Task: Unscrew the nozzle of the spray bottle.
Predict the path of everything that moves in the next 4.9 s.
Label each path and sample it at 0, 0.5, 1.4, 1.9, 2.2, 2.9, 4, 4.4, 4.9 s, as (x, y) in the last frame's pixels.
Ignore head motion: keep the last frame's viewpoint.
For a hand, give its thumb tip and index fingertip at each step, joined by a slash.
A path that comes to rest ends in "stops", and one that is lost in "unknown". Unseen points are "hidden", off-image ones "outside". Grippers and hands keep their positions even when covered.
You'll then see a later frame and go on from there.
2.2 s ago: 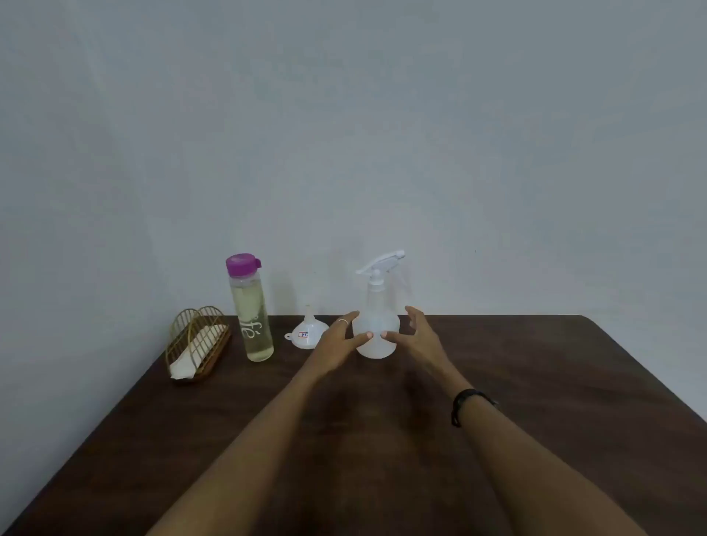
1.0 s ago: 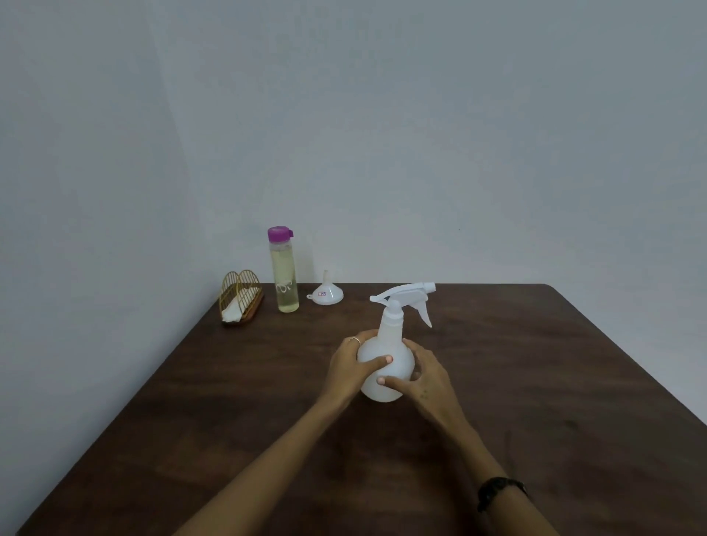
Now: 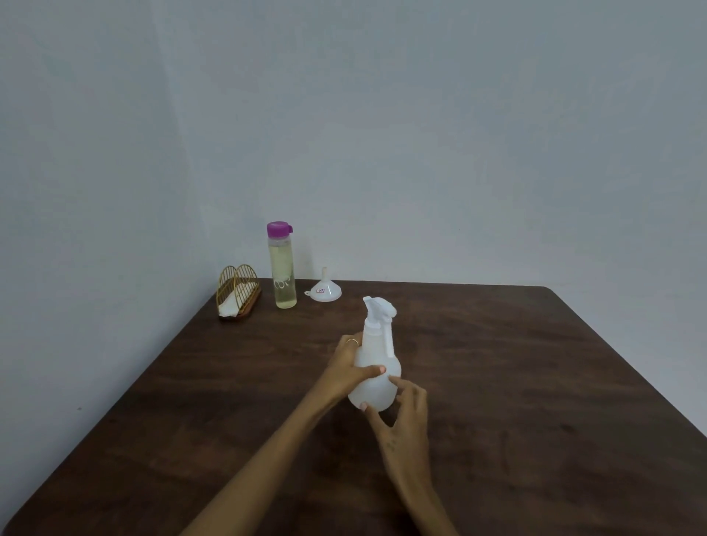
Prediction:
translucent white spray bottle: (374, 375) (376, 384) stops
white trigger spray nozzle with tube: (379, 313) (374, 318) (373, 320) (372, 323) (376, 318) (371, 321) (470, 198) (518, 191) (449, 294)
left hand: (386, 362)/(371, 336) (388, 355)/(380, 347) (395, 367)/(388, 349) (390, 375)/(391, 355) (392, 371)/(389, 351) (394, 371)/(387, 353) (393, 372)/(393, 357) stops
right hand: (364, 403)/(385, 377) (375, 347)/(388, 326) (378, 337)/(378, 317) (354, 353)/(378, 307) (382, 344)/(407, 302) (380, 341)/(387, 307) (428, 220)/(434, 210) (467, 207)/(484, 191) (435, 287)/(443, 272)

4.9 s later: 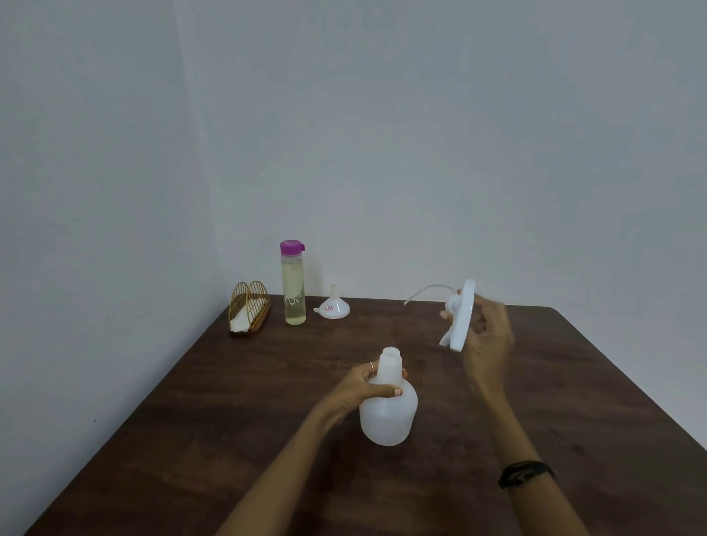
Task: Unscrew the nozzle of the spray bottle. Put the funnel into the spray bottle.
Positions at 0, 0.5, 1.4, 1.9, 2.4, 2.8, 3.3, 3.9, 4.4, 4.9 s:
white trigger spray nozzle with tube: (461, 313) (468, 393) (440, 412) stops
white plastic funnel: (334, 307) (334, 307) (334, 307) (334, 307) (334, 307) (334, 302) (336, 304) (355, 275) (385, 281) (397, 313)
left hand: (405, 389)/(406, 373) (404, 389)/(404, 373) (404, 390)/(405, 373) (395, 395)/(397, 372) (331, 323)/(323, 312) (340, 316)/(322, 297) (336, 308)/(332, 293) (352, 282)/(351, 269) (371, 297)/(376, 288) (395, 327)/(362, 286)
right hand: (448, 306)/(455, 292) (451, 382)/(466, 383) (469, 416)/(458, 389) (436, 360)/(423, 349) (360, 303)/(360, 302) (350, 310)/(356, 300) (339, 309)/(339, 297) (363, 283)/(366, 268) (406, 287)/(408, 275) (412, 323)/(414, 311)

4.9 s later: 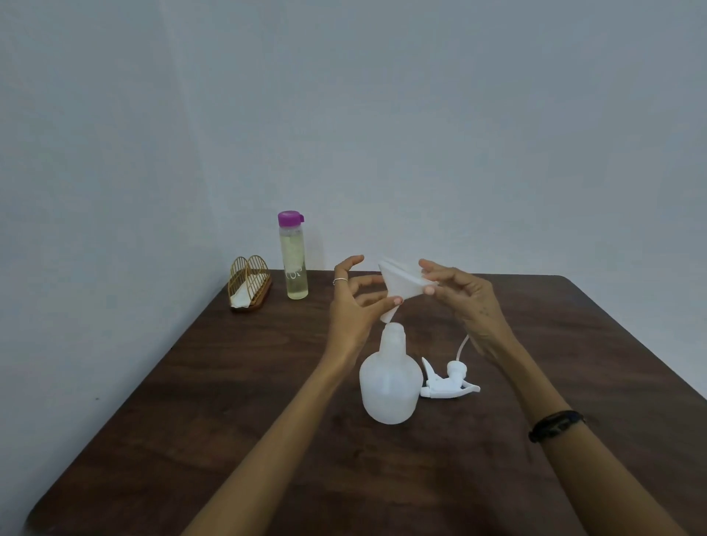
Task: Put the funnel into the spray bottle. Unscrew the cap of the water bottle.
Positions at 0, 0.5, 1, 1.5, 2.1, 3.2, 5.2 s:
white plastic funnel: (403, 282) (400, 295) (402, 307) stops
clear water bottle with white lettering: (294, 262) (294, 262) (294, 262) (294, 262) (294, 262) (290, 292) (332, 401)
purple bottle cap: (289, 219) (289, 219) (289, 219) (289, 219) (289, 219) (285, 244) (315, 333)
left hand: (401, 297)/(364, 255) (397, 318)/(373, 279) (397, 335)/(359, 274) (313, 327)/(321, 317) (280, 279)/(268, 270) (303, 290)/(288, 280) (361, 412)/(340, 382)
right hand: (419, 292)/(421, 280) (410, 311)/(420, 267) (408, 312)/(428, 268) (316, 327)/(305, 310) (300, 286)/(315, 272) (288, 298)/(296, 286) (282, 336)/(309, 317)

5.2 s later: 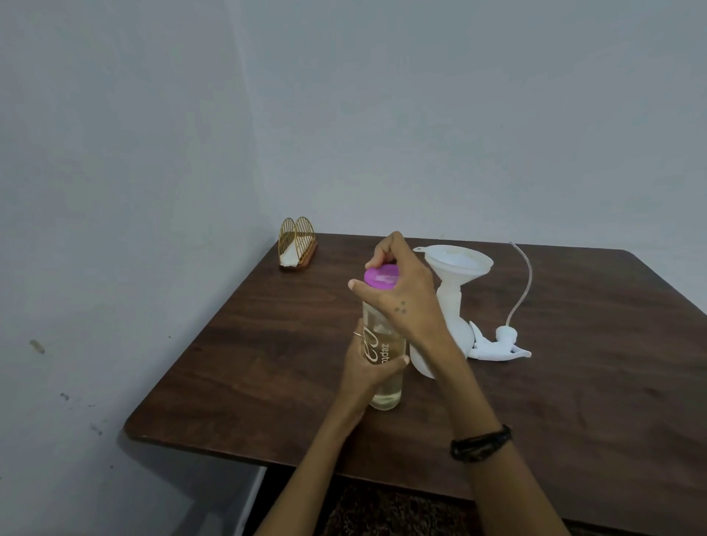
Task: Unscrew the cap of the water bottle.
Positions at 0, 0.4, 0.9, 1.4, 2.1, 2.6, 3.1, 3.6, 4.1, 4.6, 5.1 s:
purple bottle cap: (383, 277) (388, 282) (386, 289) (390, 282) (390, 282) (388, 282) (389, 282) (389, 281) (393, 273) (387, 277) (443, 312)
right hand: (345, 283)/(373, 266) (376, 303)/(410, 251) (355, 297)/(356, 273) (353, 290)/(392, 249) (365, 293)/(398, 244) (363, 298)/(406, 233) (349, 304)/(401, 227) (355, 296)/(407, 236) (359, 286)/(406, 234) (364, 292)/(378, 246) (421, 317)/(445, 282)

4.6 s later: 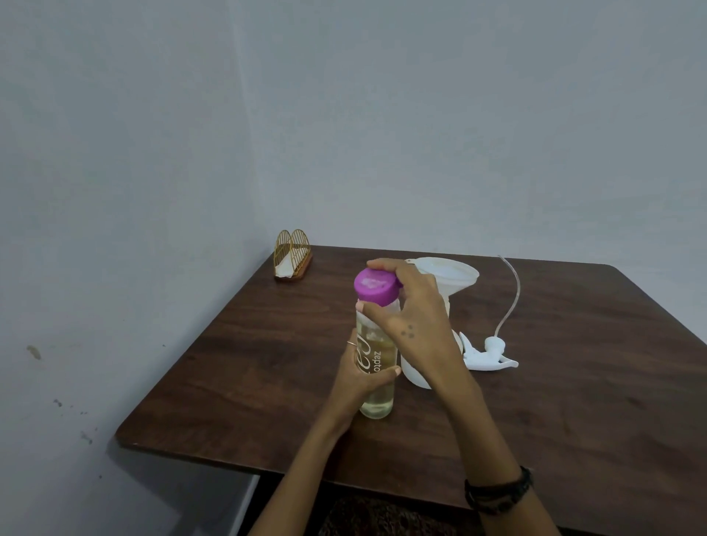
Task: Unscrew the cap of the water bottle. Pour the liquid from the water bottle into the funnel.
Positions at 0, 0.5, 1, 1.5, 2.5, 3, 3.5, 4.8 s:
translucent white spray bottle: (420, 371) (420, 371) (420, 371) (420, 371) (420, 371) (452, 355) (399, 349) (402, 346)
white plastic funnel: (447, 275) (447, 275) (447, 275) (447, 275) (447, 275) (445, 277) (396, 272) (396, 272)
clear water bottle with white lettering: (377, 358) (378, 348) (386, 354) (389, 353) (427, 361) (495, 354) (463, 340) (471, 319)
purple bottle cap: (377, 285) (428, 319) (492, 399) stops
left hand: (403, 376)/(385, 338) (405, 374)/(385, 341) (410, 378)/(392, 344) (414, 378)/(395, 344) (419, 318)/(404, 300) (458, 291)/(446, 298) (402, 293)/(402, 296) (433, 293)/(379, 251)
right hand: (355, 301)/(369, 257) (408, 324)/(431, 291) (471, 406)/(497, 404) (471, 400)/(507, 371) (395, 377)/(422, 348) (462, 367)/(491, 345) (435, 353)/(458, 326) (448, 333)/(467, 302)

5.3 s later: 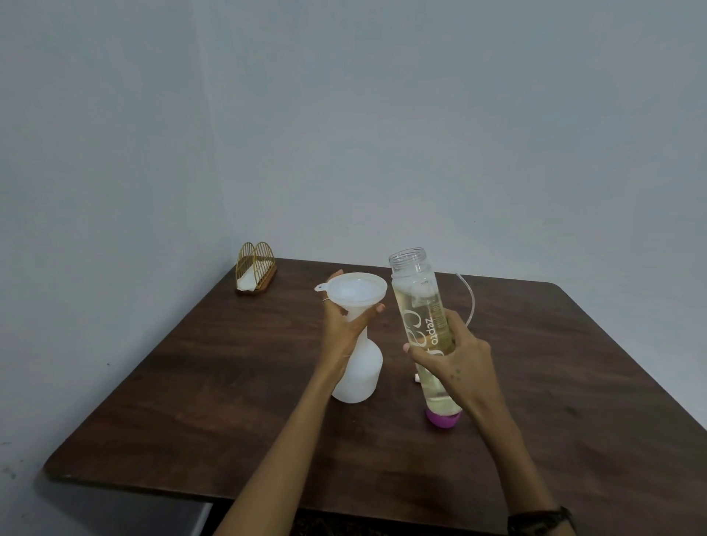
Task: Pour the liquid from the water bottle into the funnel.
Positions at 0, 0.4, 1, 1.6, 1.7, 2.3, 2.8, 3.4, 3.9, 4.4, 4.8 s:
translucent white spray bottle: (359, 366) (359, 369) (337, 364) stops
white plastic funnel: (356, 292) (357, 292) (335, 284) stops
clear water bottle with white lettering: (425, 332) (427, 329) (415, 328) (411, 326) (414, 325) (416, 320) (420, 320) (423, 319) (424, 320) (428, 320) (432, 322)
left hand: (383, 306)/(347, 273) (372, 307)/(370, 296) (348, 299)/(351, 293) (352, 300)/(356, 301) (350, 301)/(354, 302) (350, 301)/(354, 304) (350, 303)/(354, 303) (352, 303)/(354, 303) (349, 303)/(352, 304) (351, 302)/(353, 302) (351, 303)/(354, 309)
right hand: (406, 347)/(421, 315) (410, 344)/(423, 312) (399, 346)/(409, 313) (397, 338)/(403, 304) (398, 336)/(404, 299) (400, 326)/(403, 285) (402, 327)/(409, 297) (402, 326)/(403, 288) (402, 324)/(409, 292) (405, 322)/(412, 290) (410, 323)/(418, 288)

